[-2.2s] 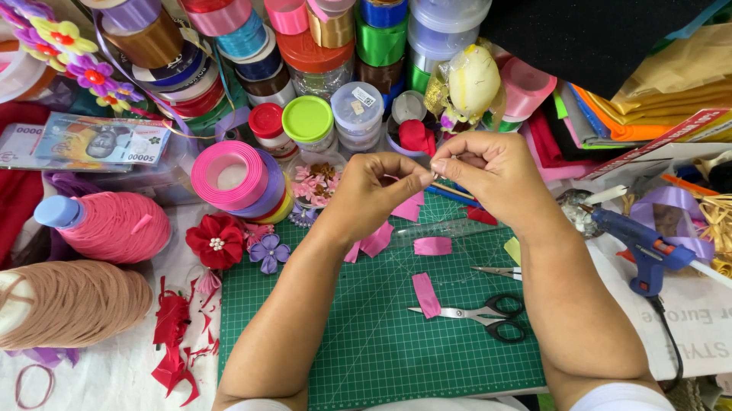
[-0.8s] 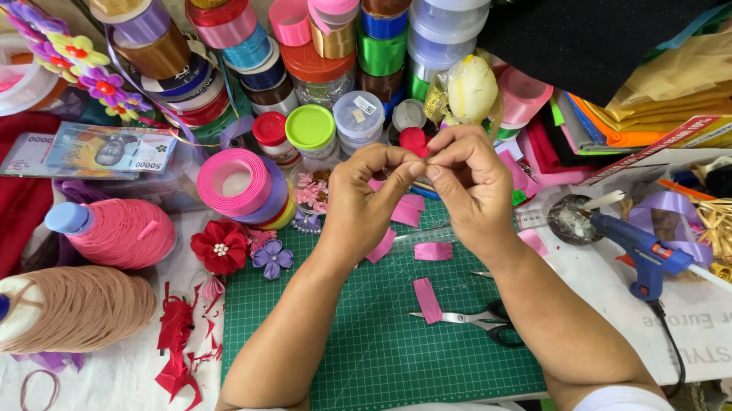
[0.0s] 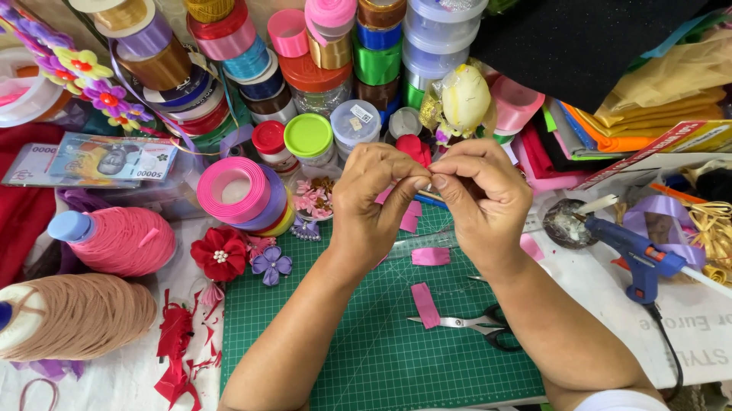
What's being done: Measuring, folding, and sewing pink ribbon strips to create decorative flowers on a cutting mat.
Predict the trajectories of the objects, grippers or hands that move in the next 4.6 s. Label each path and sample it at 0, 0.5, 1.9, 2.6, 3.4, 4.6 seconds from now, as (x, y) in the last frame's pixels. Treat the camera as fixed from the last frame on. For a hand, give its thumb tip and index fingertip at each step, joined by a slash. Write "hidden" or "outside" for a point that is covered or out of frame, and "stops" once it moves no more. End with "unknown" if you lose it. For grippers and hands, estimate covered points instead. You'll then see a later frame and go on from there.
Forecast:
left hand: (427, 177)/(429, 176) (433, 176)/(416, 164) (412, 170)/(414, 173) (426, 194)/(426, 178) (414, 168)/(417, 171) (418, 188)/(421, 188)
right hand: (433, 168)/(434, 167) (437, 162)/(436, 168) (426, 162)/(420, 168) (437, 168)/(430, 174) (412, 180)/(416, 169) (421, 186)/(426, 182)

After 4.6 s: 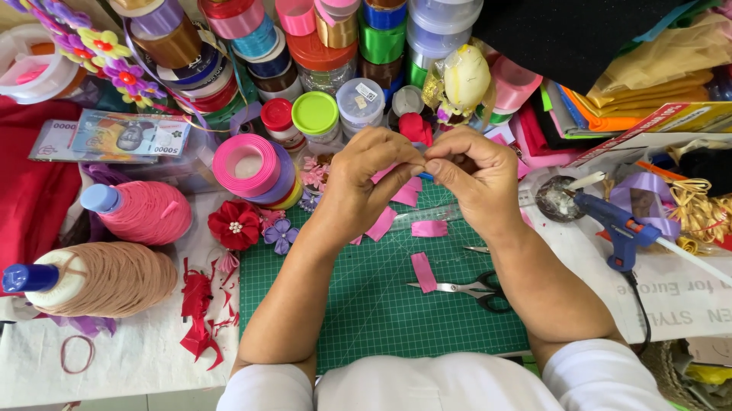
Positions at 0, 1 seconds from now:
right hand: (423, 161)/(428, 157) (439, 144)/(435, 155)

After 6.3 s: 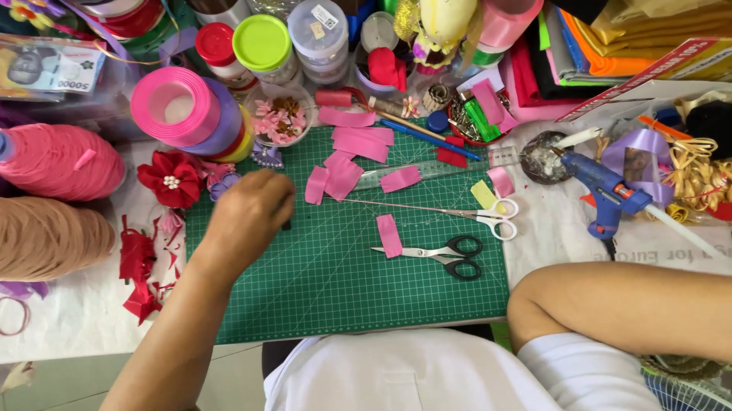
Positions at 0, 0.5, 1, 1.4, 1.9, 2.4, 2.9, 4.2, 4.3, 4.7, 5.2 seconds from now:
short pink ribbon strip: (389, 235) (390, 238) (375, 193) (377, 110) (383, 107) (382, 107) (394, 113) (371, 108) (371, 110) (378, 107) (373, 124)
sewing needle with pink thread: (395, 205) hidden hidden hidden hidden hidden hidden hidden (396, 97) hidden hidden
left hand: (292, 192)/(290, 190) (390, 249)/(386, 222) (371, 188)/(366, 178) (381, 119)/(363, 69) (381, 114)/(377, 77) (376, 121)/(367, 69) (380, 143)/(380, 92) (367, 118)/(355, 59) (364, 117)/(353, 58) (364, 117)/(351, 60) (369, 132)/(352, 54)

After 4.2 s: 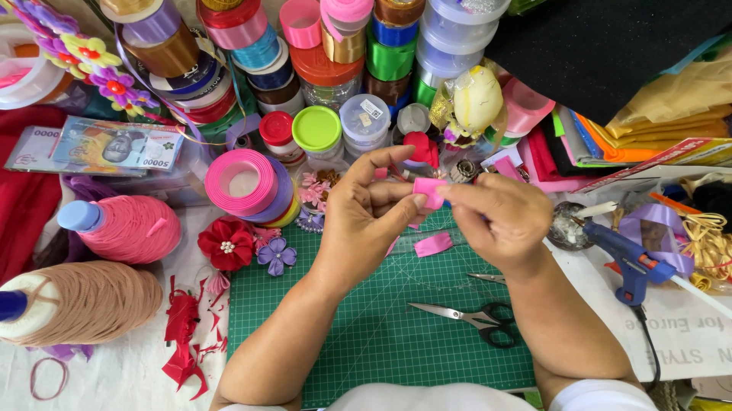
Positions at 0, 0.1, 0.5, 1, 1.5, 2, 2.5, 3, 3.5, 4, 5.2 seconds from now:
short pink ribbon strip: (430, 192) (428, 192) (435, 190) (430, 203) (423, 186) (420, 181) (423, 204) (421, 201) (408, 189) stops
sewing needle with pink thread: hidden (451, 183) hidden hidden hidden hidden hidden hidden (422, 184) (422, 188) (421, 193)
left hand: (425, 199)/(414, 150) (423, 197)/(412, 149) (423, 198)/(415, 153) (427, 211)/(417, 150) (424, 191)/(406, 140) (421, 191)/(402, 138) (422, 198)/(404, 139) (425, 203)/(408, 144) (411, 187)/(390, 135) stops
right hand: (455, 186)/(438, 187) (457, 183)/(448, 173) (437, 200)/(439, 190) (434, 211)/(438, 207) (433, 199)/(432, 194) (434, 197)/(432, 191) (427, 213)/(427, 210) (432, 206)/(426, 203) (448, 176)/(427, 178) (428, 196)/(419, 184) (422, 197)/(418, 189)

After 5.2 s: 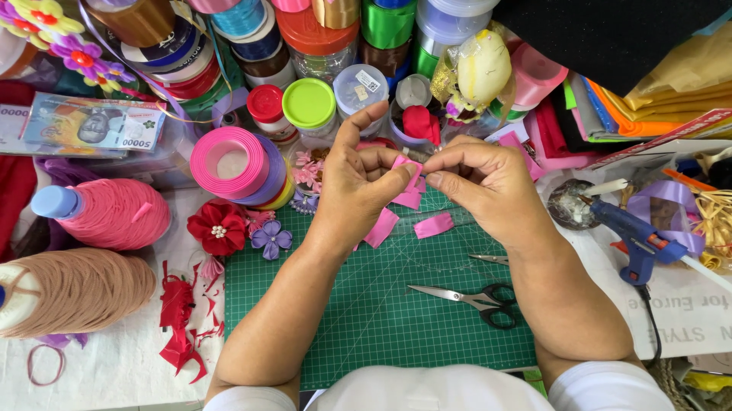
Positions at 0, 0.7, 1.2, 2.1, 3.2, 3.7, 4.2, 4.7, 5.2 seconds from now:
short pink ribbon strip: (408, 170) (408, 170) (408, 170) (412, 171) (270, 115) (209, 110) (319, 134) (403, 178) (402, 177)
left hand: (412, 168)/(387, 105) (414, 170)/(389, 106) (410, 170)/(386, 107) (419, 171)/(390, 108) (274, 105)/(208, 59) (208, 96)/(130, 56) (323, 127)/(289, 65) (407, 169)/(395, 107) (406, 169)/(393, 107)

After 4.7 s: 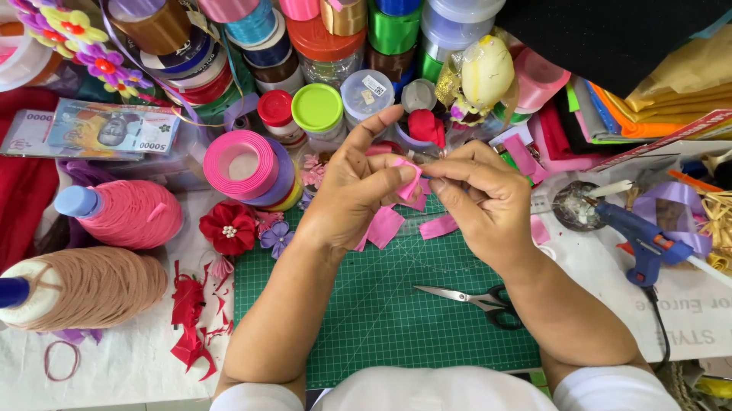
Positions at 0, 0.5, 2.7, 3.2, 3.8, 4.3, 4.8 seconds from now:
short pink ribbon strip: (407, 178) (406, 178) (298, 122) (264, 117) (407, 162) (418, 170) (422, 169)
sewing needle with pink thread: (422, 171) (421, 172) hidden hidden (449, 171) (431, 167) (435, 165)
left hand: (411, 170)/(399, 110) (410, 169)/(397, 110) (304, 114)/(248, 67) (265, 107)/(208, 66) (413, 161)/(377, 99) (426, 169)/(392, 105) (424, 167)/(394, 108)

